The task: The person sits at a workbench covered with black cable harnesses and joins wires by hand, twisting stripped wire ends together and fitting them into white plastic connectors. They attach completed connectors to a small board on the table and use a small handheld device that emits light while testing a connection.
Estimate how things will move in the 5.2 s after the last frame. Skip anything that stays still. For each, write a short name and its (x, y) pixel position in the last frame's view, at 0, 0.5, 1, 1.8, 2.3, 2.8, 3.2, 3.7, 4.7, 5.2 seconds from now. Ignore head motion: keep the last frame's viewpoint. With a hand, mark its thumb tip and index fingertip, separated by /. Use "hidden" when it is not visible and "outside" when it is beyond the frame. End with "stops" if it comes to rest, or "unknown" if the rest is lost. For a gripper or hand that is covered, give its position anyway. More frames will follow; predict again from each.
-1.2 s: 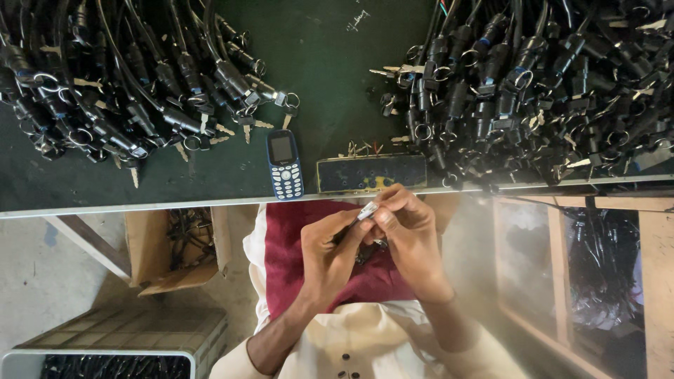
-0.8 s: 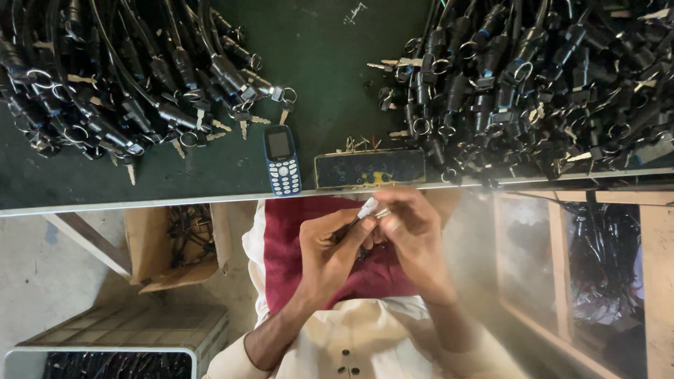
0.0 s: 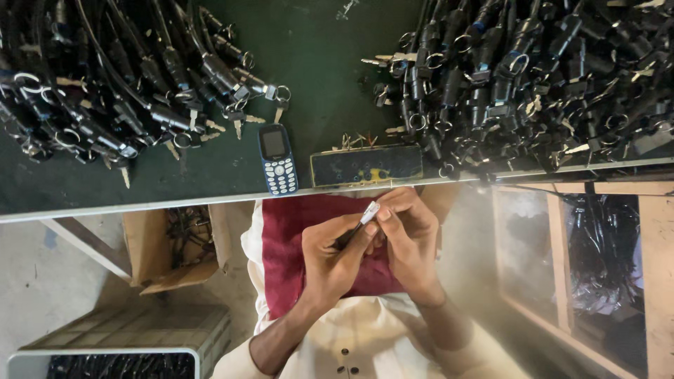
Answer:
black ignition switch harness with white connector: (355, 228) (353, 226) (355, 231) (369, 228) (364, 237) (366, 240) (317, 245) (338, 273) (349, 254) (358, 252)
keys on a metal ring: hidden hidden hidden hidden hidden hidden hidden hidden (428, 222) (399, 249)
left hand: (373, 226)/(378, 219) (369, 226)/(375, 225) (371, 229)/(376, 223) (362, 227)/(379, 235) (369, 236)/(375, 241) (369, 234)/(368, 239) (291, 229)/(294, 206) (340, 259)/(321, 221) (364, 266)/(336, 193) (360, 268)/(337, 208)
right hand: (385, 211)/(381, 215) (393, 217)/(386, 215) (382, 226)/(383, 227) (390, 210)/(377, 212) (381, 224)/(375, 222) (376, 232)/(376, 230) (350, 281)/(337, 258) (370, 274)/(350, 254) (415, 227)/(430, 194) (385, 240)/(407, 217)

